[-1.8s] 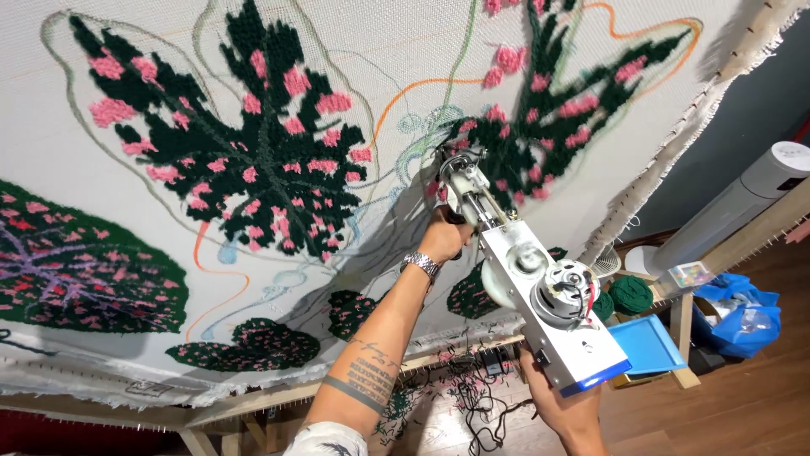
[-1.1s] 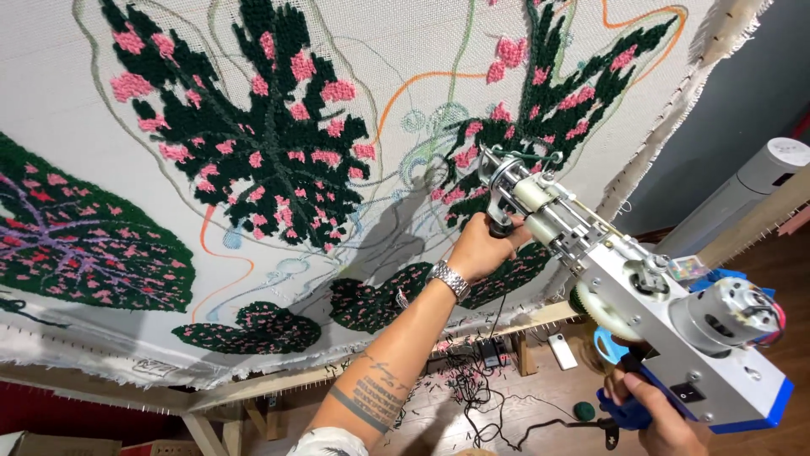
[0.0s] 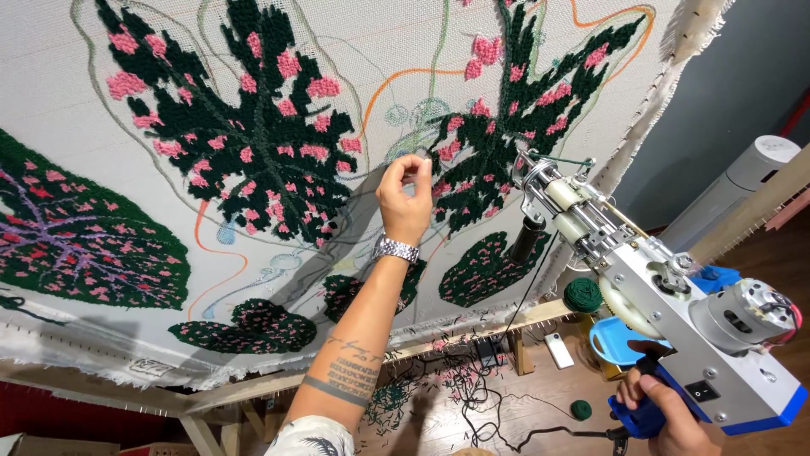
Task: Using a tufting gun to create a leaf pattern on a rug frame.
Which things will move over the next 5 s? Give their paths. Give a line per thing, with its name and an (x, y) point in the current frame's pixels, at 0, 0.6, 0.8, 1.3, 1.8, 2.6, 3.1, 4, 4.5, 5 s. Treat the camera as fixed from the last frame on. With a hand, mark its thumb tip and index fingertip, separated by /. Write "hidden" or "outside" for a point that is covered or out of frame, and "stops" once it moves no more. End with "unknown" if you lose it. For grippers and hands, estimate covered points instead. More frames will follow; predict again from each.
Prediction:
silver and blue tufting gun: (664, 301) (664, 303) (660, 303) (660, 306) (660, 307) (655, 304) (651, 304) (615, 291) (615, 290) (601, 281)
left hand: (426, 161)/(423, 163) (425, 158)/(422, 157) (442, 165)/(428, 158) (441, 160)/(433, 160) (431, 153)/(425, 152) (422, 162)/(425, 162) (448, 175)/(440, 173) (506, 260)/(507, 233) (515, 253)/(514, 254) (511, 246)/(509, 245)
right hand: (647, 381)/(635, 344) (644, 380)/(635, 345) (642, 382)/(633, 347) (644, 382)/(634, 347) (644, 386)/(635, 353) (640, 384)/(640, 350) (636, 381)/(638, 349) (623, 365)/(608, 341) (615, 362)/(604, 339) (601, 353)/(597, 338)

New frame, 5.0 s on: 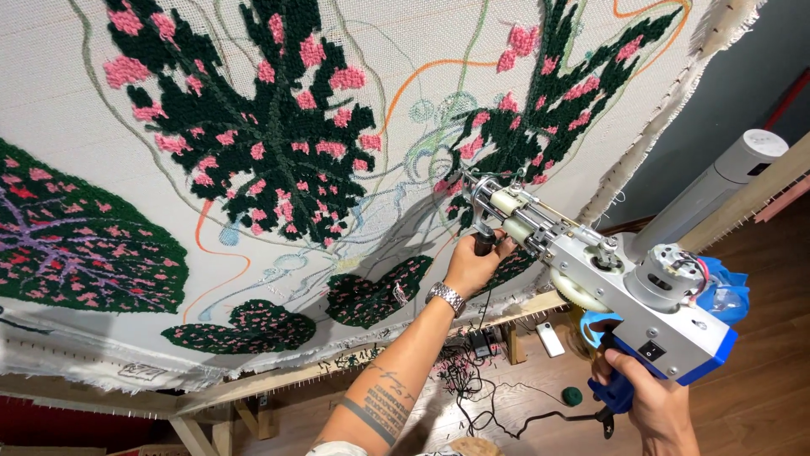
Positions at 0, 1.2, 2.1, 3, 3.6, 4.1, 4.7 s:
silver and blue tufting gun: (607, 279) (530, 259) (614, 285) (594, 275) (541, 260) (535, 257) (596, 274)
left hand: (512, 243)/(509, 241) (465, 214)/(467, 206) (518, 232)/(515, 233) (515, 246)/(511, 242) (486, 224)/(478, 233) (475, 216)/(471, 226) (509, 229)/(503, 233)
right hand: (611, 353)/(605, 337) (532, 334)/(538, 327) (612, 365)/(607, 338) (599, 352)/(602, 340) (542, 332)/(547, 328) (537, 327)/(541, 317) (602, 351)/(604, 328)

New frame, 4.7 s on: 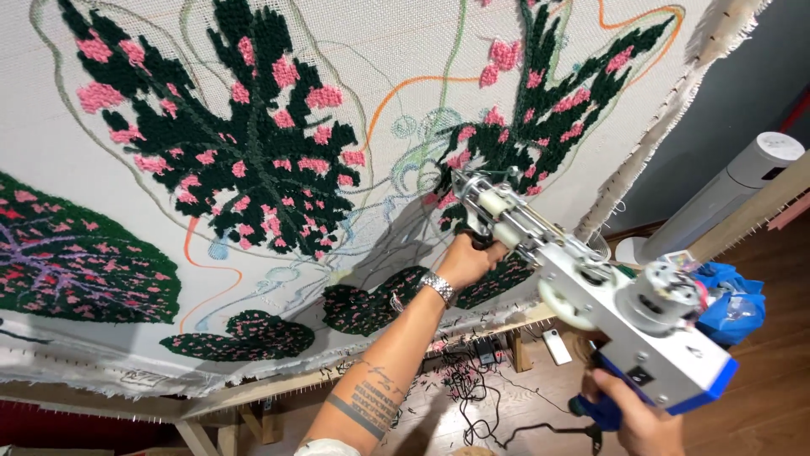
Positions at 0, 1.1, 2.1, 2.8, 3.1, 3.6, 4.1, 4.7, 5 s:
silver and blue tufting gun: (595, 294) (675, 310) (629, 313) (625, 317) (606, 305) (594, 298) (590, 296) (546, 278) (519, 276)
left hand: (507, 244)/(501, 248) (455, 191)/(458, 194) (456, 233)/(456, 222) (489, 275)/(489, 239) (503, 268)/(502, 248) (499, 267)/(499, 267) (496, 271)/(491, 269) (472, 241)/(466, 239) (451, 229)/(440, 239)
right hand: (600, 375)/(602, 351) (665, 407)/(646, 357) (627, 403)/(615, 366) (627, 404)/(615, 373) (614, 395)/(600, 362) (601, 386)/(583, 354) (596, 378)/(576, 346) (543, 350)/(538, 327) (514, 343)/(511, 329)

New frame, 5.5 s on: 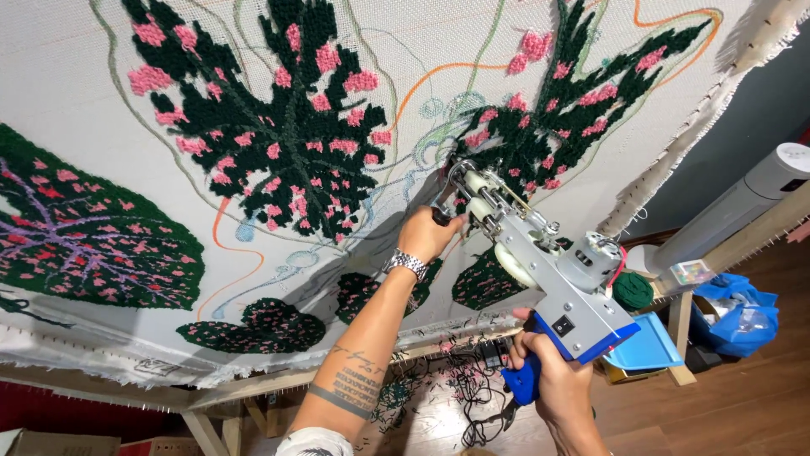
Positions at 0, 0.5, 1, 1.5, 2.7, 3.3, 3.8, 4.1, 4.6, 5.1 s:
silver and blue tufting gun: (538, 269) (545, 263) (566, 262) (608, 295) (595, 288) (541, 273) (551, 271) (585, 285) (640, 307) (603, 302)
left hand: (466, 219)/(444, 231) (468, 214)/(441, 223) (483, 212)/(464, 230) (516, 243)/(514, 244) (514, 248)/(513, 248) (490, 232)/(489, 237) (492, 225)/(492, 233) (519, 240)/(516, 232) (544, 252)/(538, 241) (525, 258)/(524, 251)
right hand: (528, 336)/(519, 316) (530, 332)/(520, 320) (551, 336)/(536, 311) (611, 382)/(590, 350) (598, 368)/(582, 341) (541, 349)/(548, 344) (545, 344)/(543, 337) (588, 367)/(587, 360) (637, 402)/(628, 375) (611, 387)/(598, 357)

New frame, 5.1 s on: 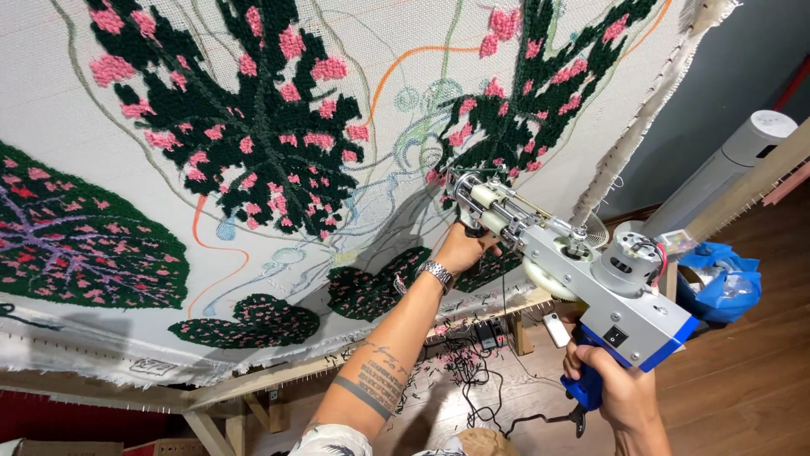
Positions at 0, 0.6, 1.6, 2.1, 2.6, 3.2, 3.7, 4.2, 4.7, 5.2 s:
silver and blue tufting gun: (572, 271) (529, 256) (553, 254) (622, 261) (637, 275) (647, 279) (659, 282) (654, 286) (660, 289) (665, 292)
left hand: (499, 235)/(498, 229) (477, 218)/(477, 211) (478, 223)/(478, 224) (514, 219)/(512, 219) (442, 175)/(458, 175) (436, 172)/(424, 170) (444, 196)/(438, 197) (436, 153)/(427, 156) (438, 169)/(429, 160) (440, 175)/(433, 169)
right hand: (580, 350)/(568, 323) (534, 326)/(539, 311) (558, 330)/(559, 316) (627, 348)/(612, 309) (637, 363)/(626, 319) (646, 371)/(634, 324) (658, 376)/(638, 330) (656, 381)/(639, 337) (664, 387)/(644, 341) (668, 393)/(644, 351)

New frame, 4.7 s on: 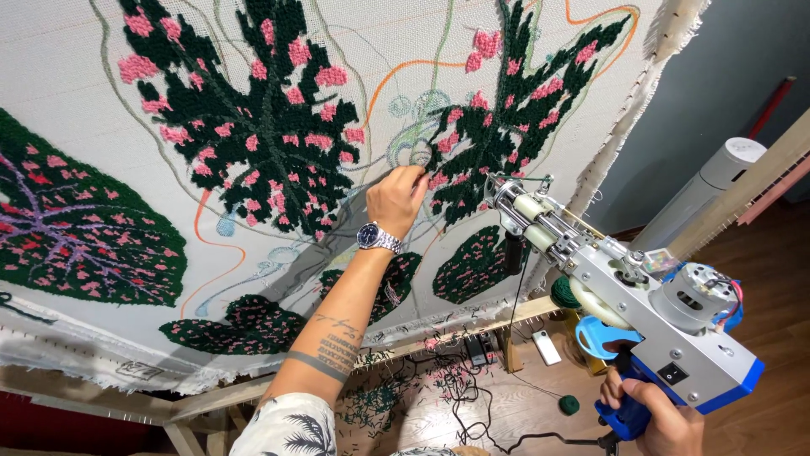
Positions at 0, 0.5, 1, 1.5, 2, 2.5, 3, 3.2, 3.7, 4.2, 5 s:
silver and blue tufting gun: (629, 294) (633, 296) (630, 296) (616, 281) (614, 265) (613, 265) (595, 275) (591, 274) (580, 269) (552, 259) (505, 250)
left hand: (428, 179)/(421, 171) (430, 185)/(424, 179) (436, 178)/(416, 169) (498, 256)/(498, 234) (504, 234)/(502, 232) (514, 236)/(510, 229) (507, 238)/(501, 229) (505, 241)/(500, 228) (501, 241)/(494, 227) (490, 229)/(483, 222) (454, 226)/(461, 215)
right hand: (633, 385)/(616, 344) (636, 390)/(615, 353) (638, 389)/(624, 345) (625, 371)/(601, 327) (619, 350)/(607, 313) (617, 348)/(599, 321) (596, 353)/(584, 327) (591, 350)/(576, 324) (583, 346)/(569, 319) (552, 333)/(551, 315) (506, 321)/(512, 312)

